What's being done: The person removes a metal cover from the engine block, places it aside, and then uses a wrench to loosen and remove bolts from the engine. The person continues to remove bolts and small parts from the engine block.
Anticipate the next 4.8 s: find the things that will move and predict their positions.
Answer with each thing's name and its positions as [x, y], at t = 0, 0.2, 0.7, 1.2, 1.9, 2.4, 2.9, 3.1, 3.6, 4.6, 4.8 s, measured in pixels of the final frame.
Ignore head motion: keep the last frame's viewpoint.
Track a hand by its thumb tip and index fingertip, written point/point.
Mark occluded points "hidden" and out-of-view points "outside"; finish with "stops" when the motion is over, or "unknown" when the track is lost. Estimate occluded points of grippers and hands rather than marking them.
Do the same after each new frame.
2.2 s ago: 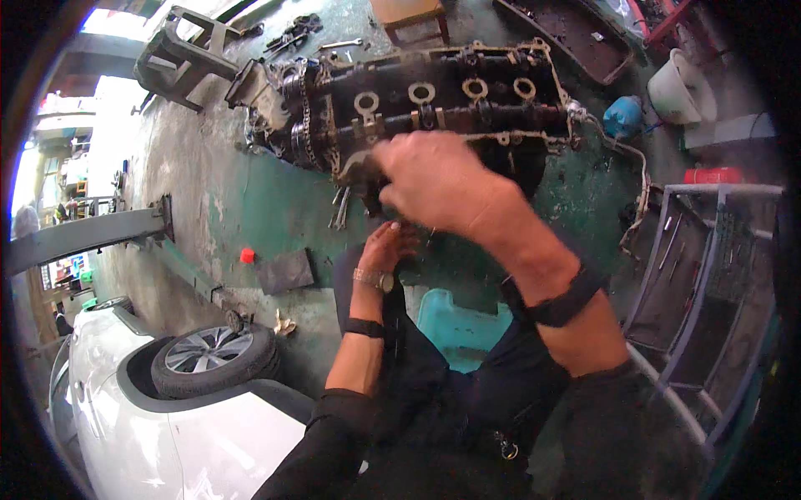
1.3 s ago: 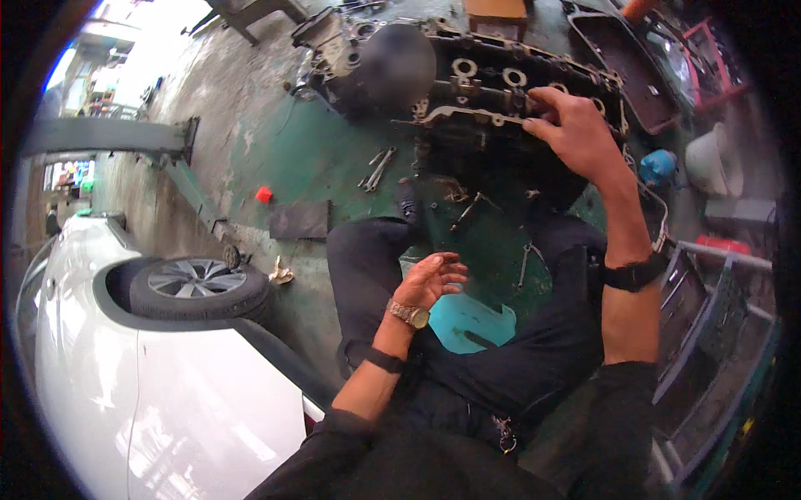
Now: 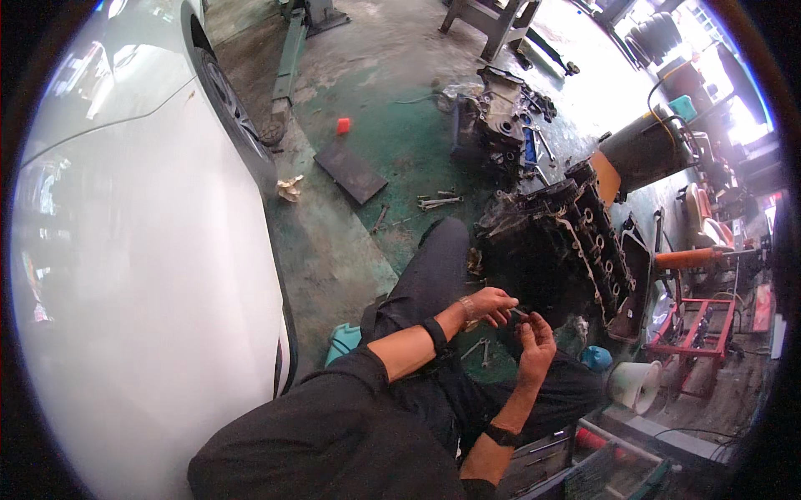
small metal bolt: [519, 312] [523, 316] [507, 309] [486, 296] [451, 274] [431, 216] [458, 190] [468, 179] [455, 165] [478, 157] [478, 157]
left hand: [516, 300]/[511, 306] [519, 304]/[514, 310] [503, 289]/[500, 296] [483, 277]/[484, 290] [447, 268]/[454, 276] [416, 195]/[419, 205] [447, 146]/[448, 155] [463, 139]/[461, 147] [467, 139]/[462, 146] [481, 152]/[478, 158] [481, 152]/[478, 158]
right hand: [526, 324]/[533, 313] [527, 329]/[532, 319] [512, 318]/[516, 308] [489, 301]/[491, 295] [451, 272]/[450, 277] [437, 210]/[435, 219] [461, 186]/[457, 193] [473, 177]/[469, 182] [456, 161]/[454, 168] [478, 158]/[476, 164] [478, 158]/[476, 163]

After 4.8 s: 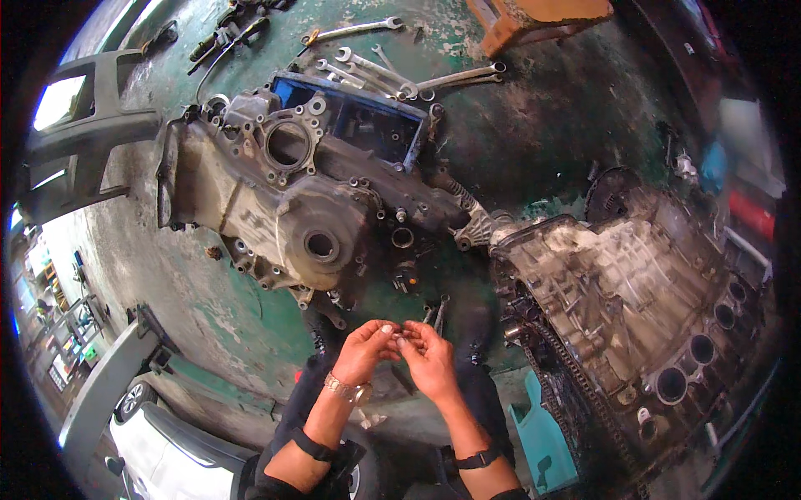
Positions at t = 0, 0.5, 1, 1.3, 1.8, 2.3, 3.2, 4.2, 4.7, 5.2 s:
grey metal timing chain cover: [272, 201] [272, 201] [272, 201] [272, 201] [272, 201] [272, 201] [276, 209] [249, 247] [228, 296] [235, 312]
left hand: [387, 326]/[396, 327] [383, 322]/[393, 324] [369, 314]/[379, 314] [333, 298]/[343, 296] [300, 287]/[310, 288] [245, 271]/[255, 277] [233, 256]/[261, 261] [229, 284]/[245, 278] [234, 337]/[246, 330] [248, 349]/[261, 348]
right hand: [401, 340]/[405, 325] [399, 340]/[404, 325] [400, 340]/[407, 323] [406, 338]/[411, 321] [409, 315]/[414, 301] [384, 274]/[403, 247] [349, 224]/[365, 206] [281, 277]/[308, 250] [239, 322]/[260, 303] [241, 325]/[259, 310]

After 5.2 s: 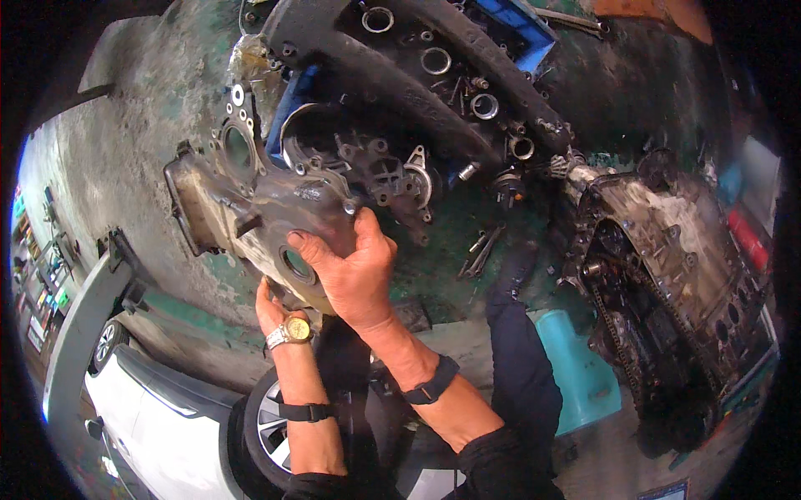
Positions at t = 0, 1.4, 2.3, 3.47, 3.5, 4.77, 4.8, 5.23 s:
grey metal timing chain cover: [265, 220] [297, 206] [315, 191] [329, 189] stops
left hand: [263, 274]/[278, 272] [294, 261]/[311, 253] [300, 247]/[314, 241] [325, 259]/[324, 259] stops
right hand: [298, 236]/[328, 212] [348, 225]/[382, 193] [381, 200]/[405, 184] [434, 177]/[444, 153] [445, 167]/[456, 142] [447, 115]/[472, 74] [447, 116]/[471, 75] [428, 119]/[439, 114]

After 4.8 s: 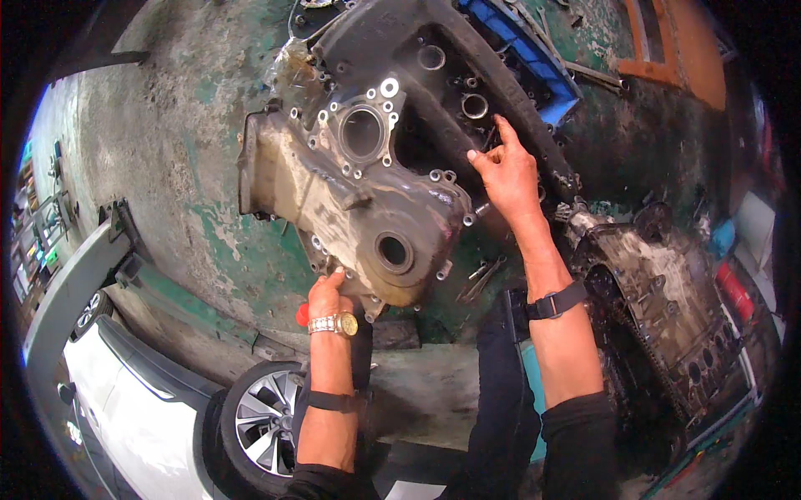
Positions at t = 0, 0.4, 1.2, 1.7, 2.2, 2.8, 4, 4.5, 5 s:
grey metal timing chain cover: [350, 203] [350, 202] [352, 201] [344, 190] [440, 87] [476, 76] [479, 122] stops
left hand: [335, 268]/[337, 265] [337, 266]/[339, 264] [342, 266]/[343, 268] [330, 261]/[322, 249] [374, 190]/[366, 174] [405, 165]/[402, 153] [380, 215]/[387, 214] [378, 253]/[382, 251] [370, 252]/[375, 250]
right hand: [474, 156]/[500, 121] [463, 160]/[469, 154] [402, 165]/[430, 175] [426, 165]/[448, 160] [556, 111]/[567, 126] [563, 88]/[570, 101] [589, 197]/[590, 190] [427, 242]/[459, 215] [398, 235]/[432, 201]

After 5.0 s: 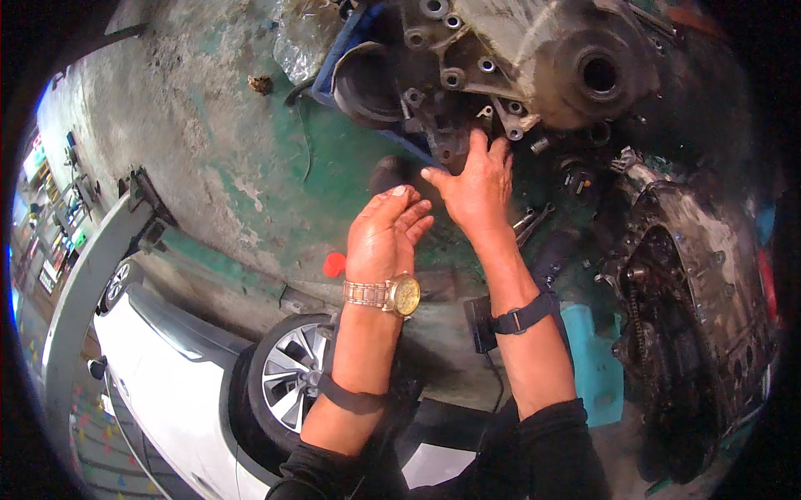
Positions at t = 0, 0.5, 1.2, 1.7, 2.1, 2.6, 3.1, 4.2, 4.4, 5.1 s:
dark engine mount bracket with two studs: [439, 122] [440, 126] [438, 227] [420, 248] [380, 241] [377, 235] [374, 236] [346, 232] [342, 233] [336, 231]
silver water pump with impeller: [483, 126] [483, 126] [483, 126] [483, 126] [483, 126] [463, 153] [454, 151] [399, 168] stops
left hand: [399, 190]/[406, 188] [395, 193]/[405, 192] [388, 192]/[406, 192] [386, 210]/[405, 205] [340, 203]/[368, 199] [337, 205]/[367, 199] [337, 202]/[363, 198] [322, 202]/[344, 198] stops
right hand: [433, 173]/[474, 133] [447, 167]/[477, 133] [455, 249]/[479, 200] [430, 267]/[458, 217] [460, 248]/[505, 171] [465, 164]/[507, 142] [439, 152]/[499, 132] [444, 99]/[433, 67] [439, 92]/[431, 65] [439, 105]/[430, 75]

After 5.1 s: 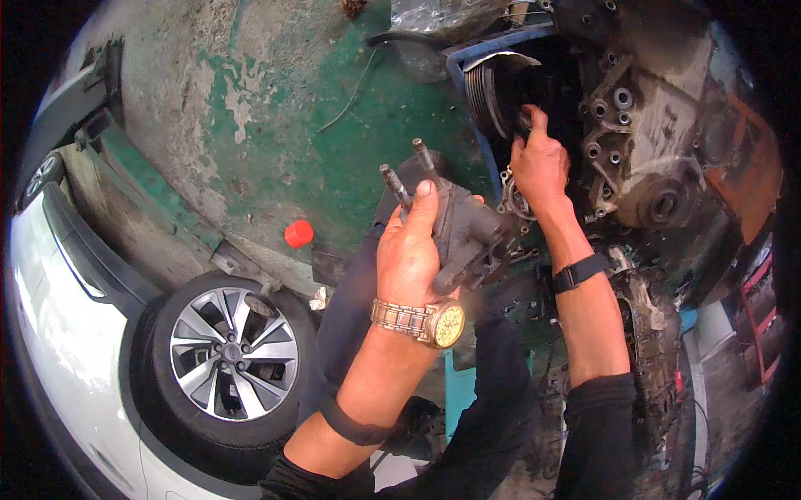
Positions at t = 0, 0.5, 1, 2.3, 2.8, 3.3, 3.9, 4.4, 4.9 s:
dark engine mount bracket with two studs: [464, 234] [468, 234] [472, 238] [473, 244] [474, 246] [465, 250] [471, 257] [466, 256] [462, 249]
silver water pump with impeller: [518, 196] [518, 196] [518, 196] [538, 195] [545, 219] [500, 266] [488, 253] [504, 263] [504, 263]
small black part with red tip: [524, 122] [551, 144] [542, 157] hidden hidden hidden hidden hidden hidden
left hand: [423, 180]/[447, 190] [429, 180]/[450, 187] [438, 184]/[456, 190] [438, 186]/[462, 191] [442, 189]/[461, 191] [444, 193]/[465, 196] [448, 199]/[468, 204] [443, 199]/[466, 199] [429, 190]/[458, 195]
right hand: [520, 137]/[530, 109] [540, 149]/[552, 131] [543, 163]/[552, 139] [514, 179]/[547, 181] [520, 211]/[549, 197] [486, 258]/[487, 256] [470, 251]/[497, 238] [504, 247]/[530, 230] [510, 184]/[529, 168]

